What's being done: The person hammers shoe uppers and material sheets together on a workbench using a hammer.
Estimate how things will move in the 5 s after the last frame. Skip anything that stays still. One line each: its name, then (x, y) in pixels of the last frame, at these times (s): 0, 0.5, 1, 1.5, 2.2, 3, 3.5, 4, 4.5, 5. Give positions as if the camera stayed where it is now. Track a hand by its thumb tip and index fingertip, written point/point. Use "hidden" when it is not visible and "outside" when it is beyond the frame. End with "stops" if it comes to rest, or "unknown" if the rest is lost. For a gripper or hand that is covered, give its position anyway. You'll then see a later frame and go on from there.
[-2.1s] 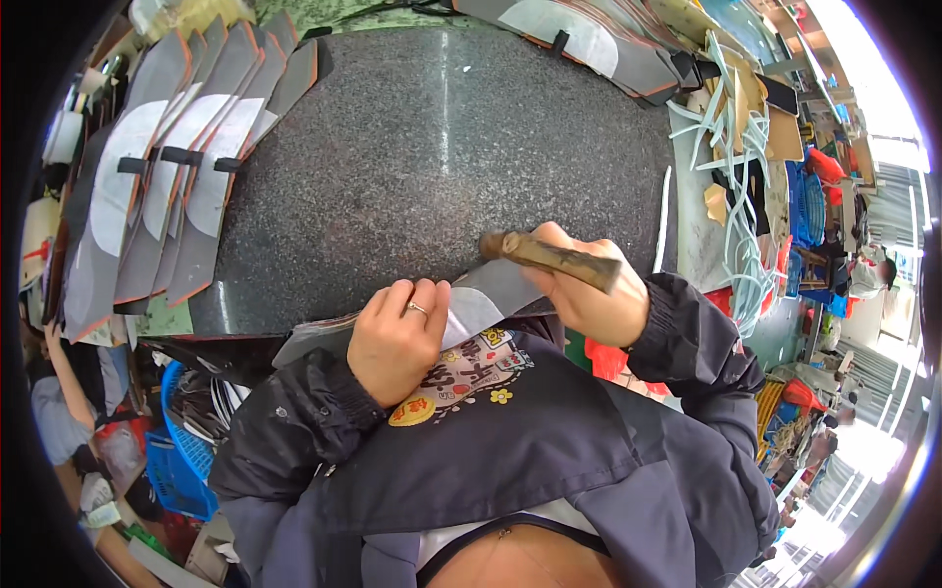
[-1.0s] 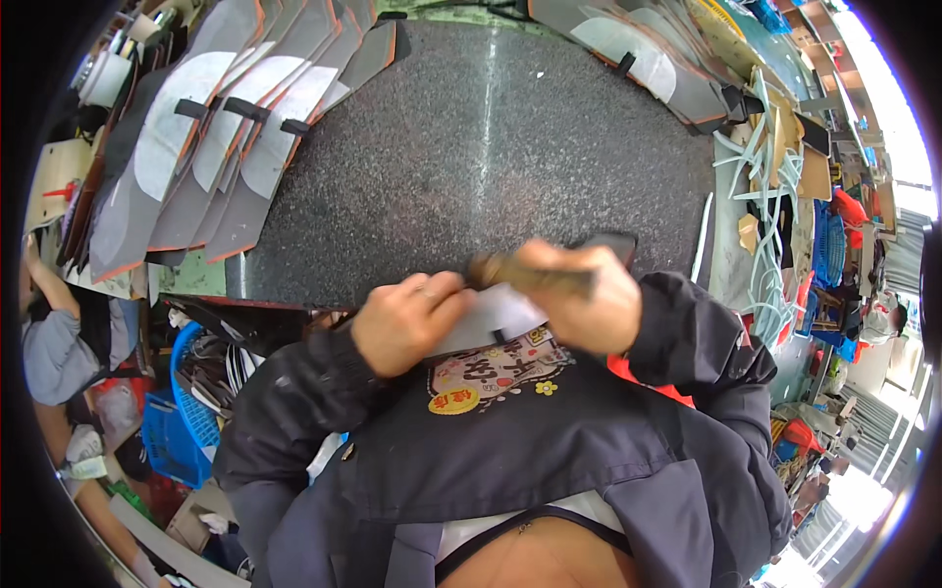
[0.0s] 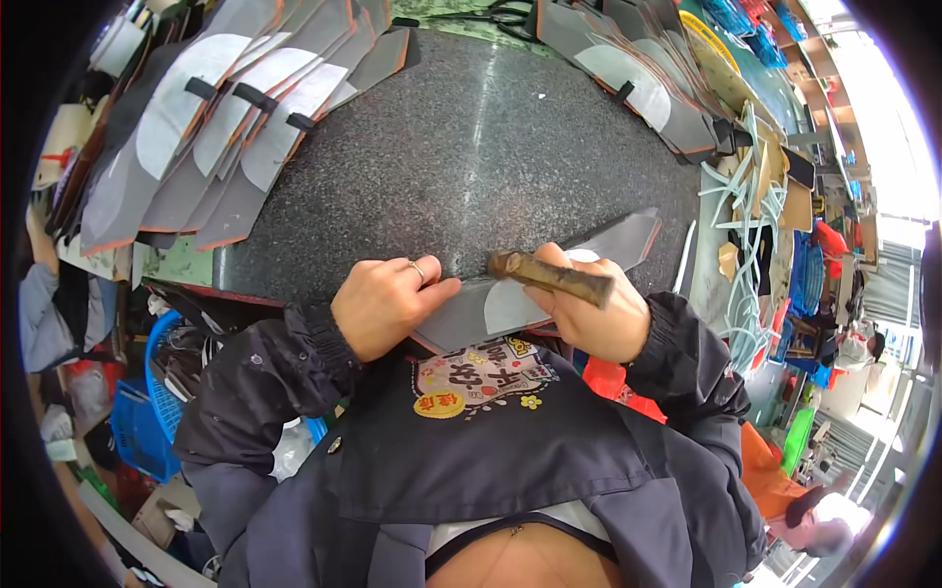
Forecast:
wooden-handled hammer: (548, 275) (509, 302) (509, 277) (533, 293) (725, 176) (677, 133) (683, 146) (565, 352) (623, 269) (637, 252)
gray shoe upper with white patch: (523, 297) (532, 286) (526, 291) (523, 292) outside (164, 80) stops
gray shoe upper with white patch: (627, 81) (627, 81) (627, 81) (627, 81) (627, 81) (561, 182) (521, 300) (506, 305) (506, 303) (514, 295)
stack of gray shoe uppers: (655, 51) (655, 51) (655, 51) (655, 51) (661, 50) (581, 95) (581, 91) (601, 100) stops
left hand: (431, 301)/(449, 286) (420, 301)/(420, 281) (425, 304)/(425, 294) (424, 306)/(428, 294) (99, 167)/(114, 94) (535, 190)/(559, 139) (508, 310)/(498, 287) (567, 265)/(570, 243) (554, 269)/(570, 246) (532, 293)/(553, 262)
right hand: (533, 299)/(519, 273) (506, 314)/(505, 291) (491, 291)/(497, 274) (520, 307)/(505, 271) (718, 113)/(723, 116) (624, 158)/(674, 129) (643, 164)/(665, 146) (561, 360)/(562, 333) (612, 281)/(611, 265) (613, 271)/(613, 253)

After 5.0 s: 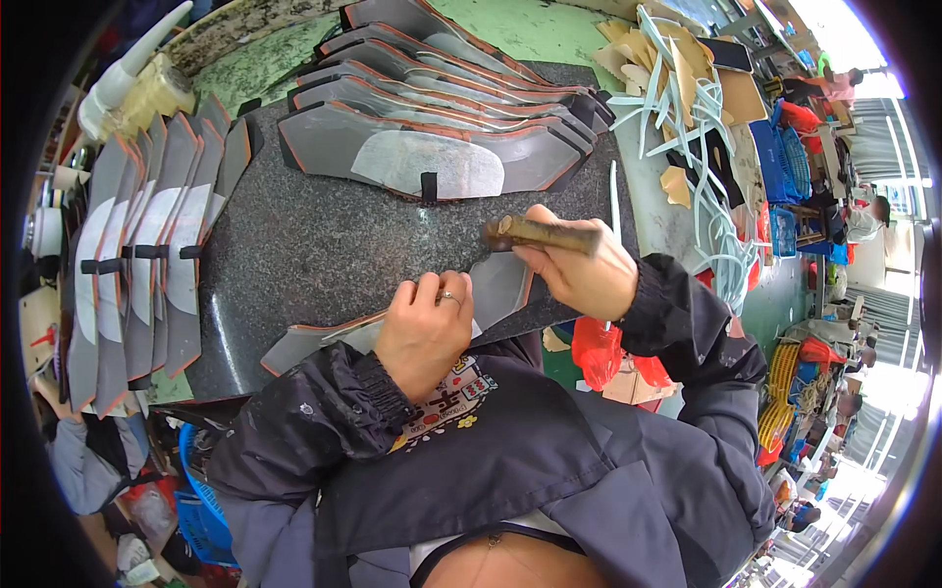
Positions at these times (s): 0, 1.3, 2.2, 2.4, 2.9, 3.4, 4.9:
wooden-handled hammer: (539, 235) (479, 307) (486, 314) (494, 269) (430, 355) (419, 367) (484, 51)
gray shoe upper with white patch: (442, 319) (435, 341) (455, 330) (468, 324) (450, 331) (455, 324) (92, 269)
left hand: (449, 315)/(459, 276) (399, 352)/(403, 327) (412, 331)/(416, 321) (389, 355)/(398, 330) (359, 364)/(372, 345) (357, 370)/(347, 351) (367, 210)/(326, 144)
right hand: (518, 266)/(511, 248) (464, 337)/(429, 314) (481, 329)/(454, 306) (484, 311)/(454, 276) (424, 357)/(404, 339) (422, 374)/(396, 353) (445, 117)/(512, 57)

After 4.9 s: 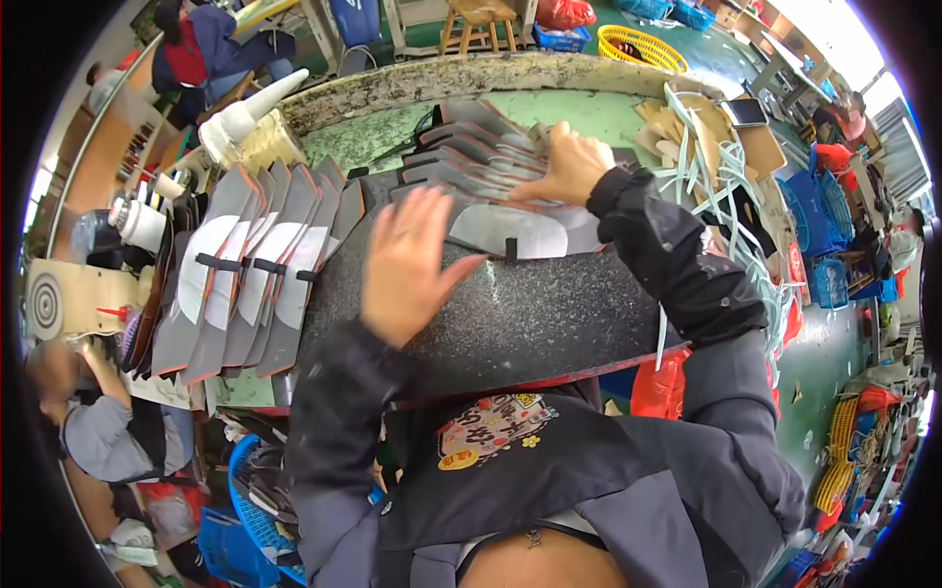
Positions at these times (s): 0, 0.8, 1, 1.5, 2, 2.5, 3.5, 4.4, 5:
wooden-handled hammer: (542, 141) (579, 325) (568, 348) (568, 320) (551, 317) (545, 324) (578, 284) (485, 387) (473, 383)
gray shoe upper with white patch: (509, 231) (466, 370) (485, 376) (493, 375) (504, 373) (499, 381) (521, 353) (505, 364) (495, 368)
left hand: (461, 258)/(433, 206) (446, 350)/(434, 327) (517, 323)/(514, 306) (509, 333)/(514, 313) (502, 358)/(510, 334) (483, 372)/(492, 357) (481, 364)/(489, 342) (429, 387)/(439, 374) (413, 395)/(404, 378)
right hand: (516, 194)/(563, 144) (568, 336)/(563, 315) (556, 366)/(556, 339) (567, 334)/(565, 312) (547, 330)/(533, 306) (541, 347)/(533, 330) (560, 312)/(549, 294) (487, 383)/(464, 361) (472, 390)/(453, 374)

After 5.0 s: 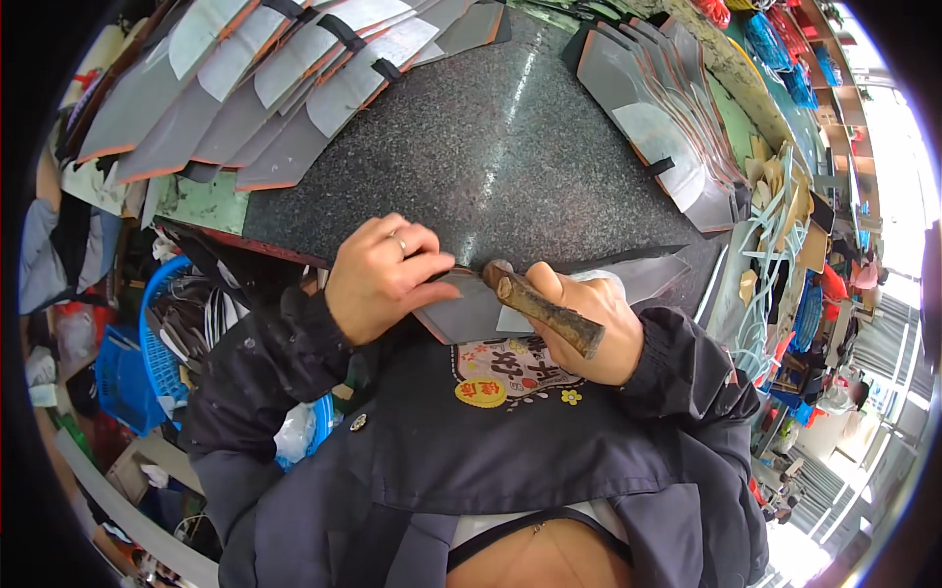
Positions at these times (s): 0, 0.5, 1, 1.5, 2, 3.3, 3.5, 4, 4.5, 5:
wooden-handled hammer: (540, 307) (508, 300) (761, 146) (712, 122) (721, 121) (682, 273) (642, 291) (655, 284) (628, 292) (545, 321)
gray shoe upper with white patch: (559, 297) (558, 290) outside (222, 5) stops
gray shoe upper with white patch: (661, 150) (661, 150) (661, 150) (659, 165) (650, 378) (577, 286) (568, 303) (561, 305) (555, 306) (495, 312)
left hand: (446, 285)/(449, 261) (444, 297)/(447, 276) (313, 36)/outside (637, 166)/(654, 98) (636, 373)/(626, 342) (573, 290)/(599, 262) (559, 290)/(580, 266) (515, 301)/(547, 275) (492, 299)/(516, 282) (435, 290)/(451, 280)
right hand: (531, 313)/(523, 286) (501, 306)/(490, 267) (730, 147)/(736, 150) (663, 132)/(708, 137) (675, 125)/(714, 127) (658, 282)/(660, 263) (629, 296)/(636, 274) (626, 298)/(623, 271) (595, 306)/(592, 279) (546, 327)/(530, 287)

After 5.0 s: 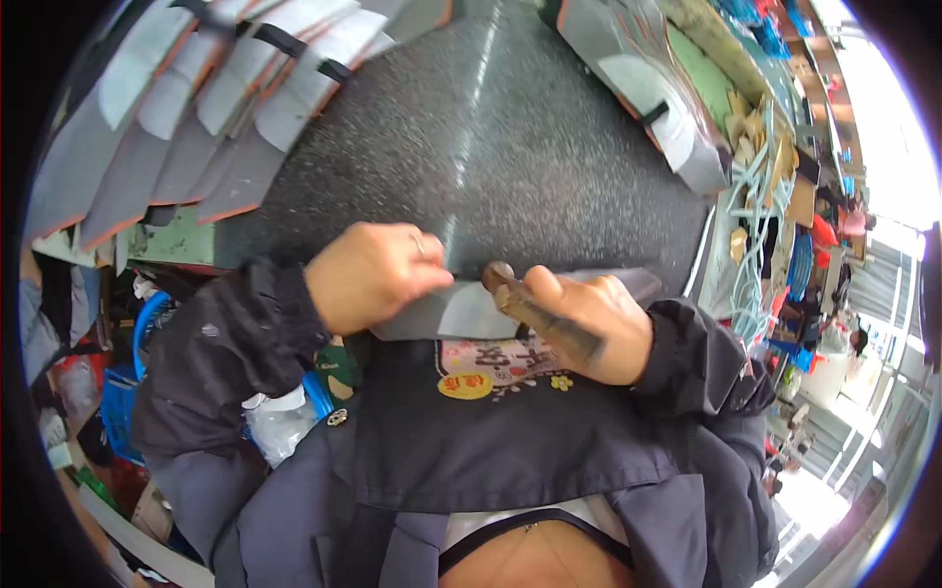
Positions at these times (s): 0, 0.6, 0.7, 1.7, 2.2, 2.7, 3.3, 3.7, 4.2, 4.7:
wooden-handled hammer: (539, 312) (505, 283) (494, 300) (705, 87) (692, 73) (697, 85) (620, 320) (667, 240) (670, 232) (625, 270)
gray shoe upper with white patch: (486, 309) (480, 310) (472, 308) (564, 134) (141, 12) stops
gray shoe upper with white patch: (652, 106) (652, 106) (652, 106) (652, 106) (652, 106) (660, 351) (553, 276) (560, 275) (573, 259) (571, 279)
left hand: (421, 293)/(437, 280) (400, 280)/(420, 269) (400, 280)/(409, 251) (397, 154)/(442, 111) (587, 119)/(599, 46) (648, 333)/(634, 303) (599, 232)/(596, 223) (584, 231)/(598, 221) (568, 256)/(589, 229) (543, 258)/(563, 232)
right hand: (540, 316)/(519, 278) (488, 304)/(490, 284) (486, 309)/(480, 284) (672, 93)/(678, 85) (648, 96)/(684, 90) (656, 96)/(697, 94) (607, 331)/(614, 295) (656, 253)/(662, 238) (654, 240)/(652, 223) (623, 267)/(620, 233)

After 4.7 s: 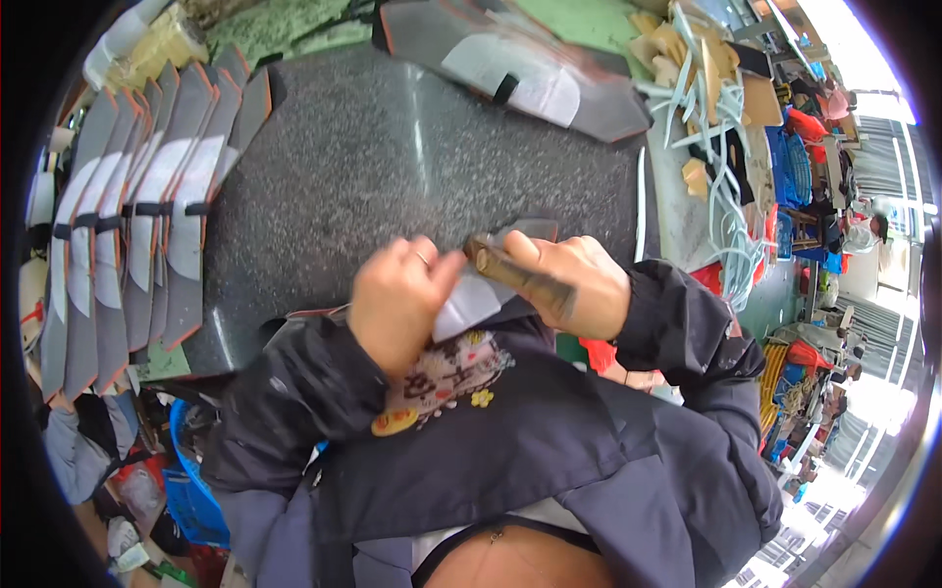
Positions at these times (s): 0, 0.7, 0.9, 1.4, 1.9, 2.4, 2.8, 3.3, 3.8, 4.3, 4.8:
wooden-handled hammer: (518, 275) (508, 263) (475, 320) (418, 327) (400, 319) (374, 336) (378, 230) (599, 20) (524, 50) (515, 51) (542, 17)
gray shoe upper with white patch: (462, 303) (440, 317) (426, 325) (404, 346) (395, 349) (393, 347) (414, 332) hidden (57, 228) stops
gray shoe upper with white patch: (511, 78) (511, 78) (511, 78) (511, 78) (511, 78) (511, 78) (511, 78) (511, 78) (497, 135) (530, 174) (441, 310)
left hand: (440, 287)/(448, 256) (407, 319)/(411, 297) (388, 319)/(395, 298) (347, 349)/(357, 332) (308, 348)/(322, 338) (309, 361)/(298, 342) (359, 376)/(345, 342) unknown
right hand: (519, 270)/(495, 238) (487, 291)/(483, 269) (472, 317)/(452, 296) (418, 339)/(387, 312) (395, 346)/(373, 327) (369, 351)/(350, 336) (366, 271)/(350, 243) (560, 39)/(590, 48) (487, 95)/(527, 72) (489, 85)/(535, 62) (514, 51)/(552, 22)

